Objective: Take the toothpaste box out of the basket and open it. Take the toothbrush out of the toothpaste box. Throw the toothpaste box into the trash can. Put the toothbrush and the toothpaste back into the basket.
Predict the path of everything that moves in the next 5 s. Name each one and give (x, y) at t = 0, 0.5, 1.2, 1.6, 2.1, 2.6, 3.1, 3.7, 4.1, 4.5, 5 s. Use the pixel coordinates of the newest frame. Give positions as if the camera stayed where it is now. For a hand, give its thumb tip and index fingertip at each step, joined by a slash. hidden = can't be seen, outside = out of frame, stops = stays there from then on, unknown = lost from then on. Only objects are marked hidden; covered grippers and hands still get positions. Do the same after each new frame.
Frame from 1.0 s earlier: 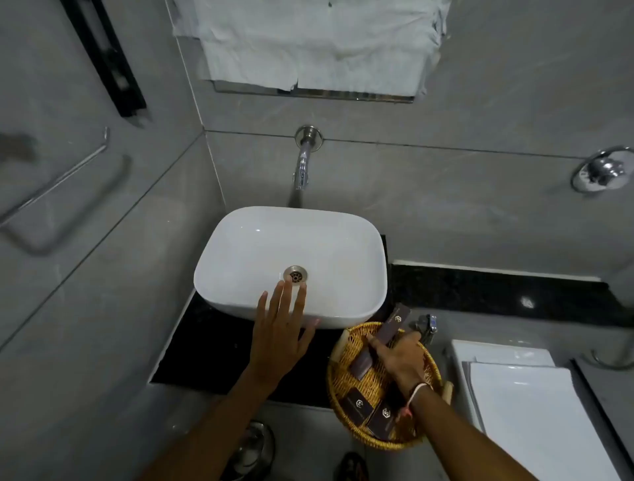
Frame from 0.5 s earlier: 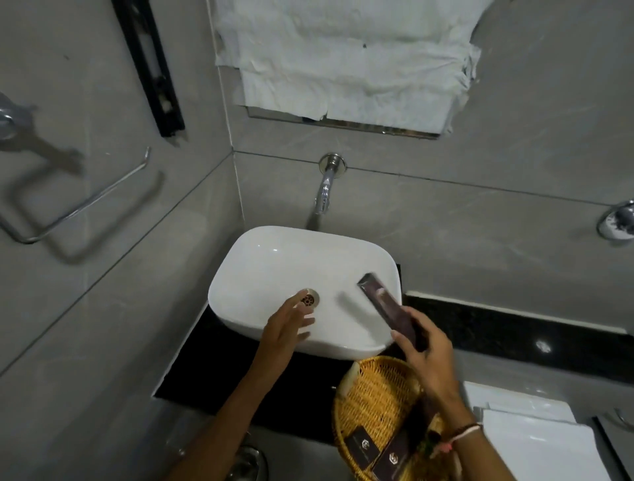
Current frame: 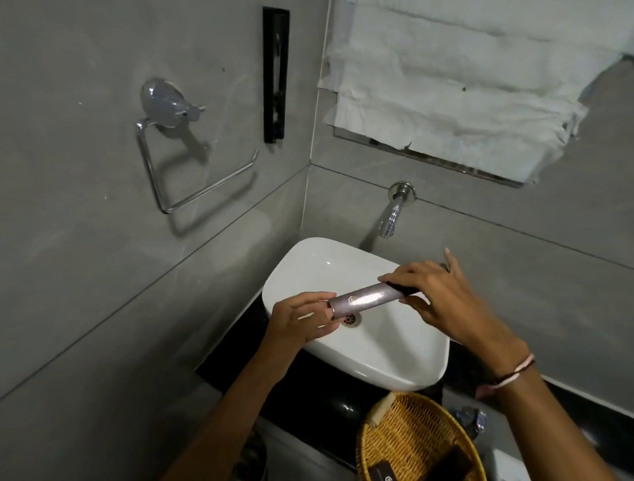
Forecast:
long dark brown toothpaste box: (381, 293) (360, 274) (318, 292) (246, 397) (240, 451) (218, 475) hidden hidden hidden hidden hidden
white toothbrush: hidden hidden (248, 336) (177, 458) outside outside (227, 448) (409, 390) (464, 438) (447, 450) (436, 441)
small red and blue toothpaste tube: hidden hidden (223, 393) outside outside outside outside (326, 401) (411, 436) (411, 435) (419, 423)
left hand: (328, 313)/(331, 298) (300, 292)/(325, 287) (227, 358)/(230, 352) (163, 475)/(165, 468) outside outside (169, 446)/(179, 443) (337, 365)/(342, 376) (429, 435)/(430, 416) (422, 431)/(420, 417) (421, 416)/(420, 418)
right hand: (402, 299)/(380, 277) (399, 272)/(354, 257) (354, 307)/(338, 283) (243, 440)/(248, 411) (226, 467)/(236, 449) outside (243, 470)/outside (400, 417)/(385, 411) (451, 446)/(435, 452) (444, 457)/(436, 467) (433, 445)/(434, 447)

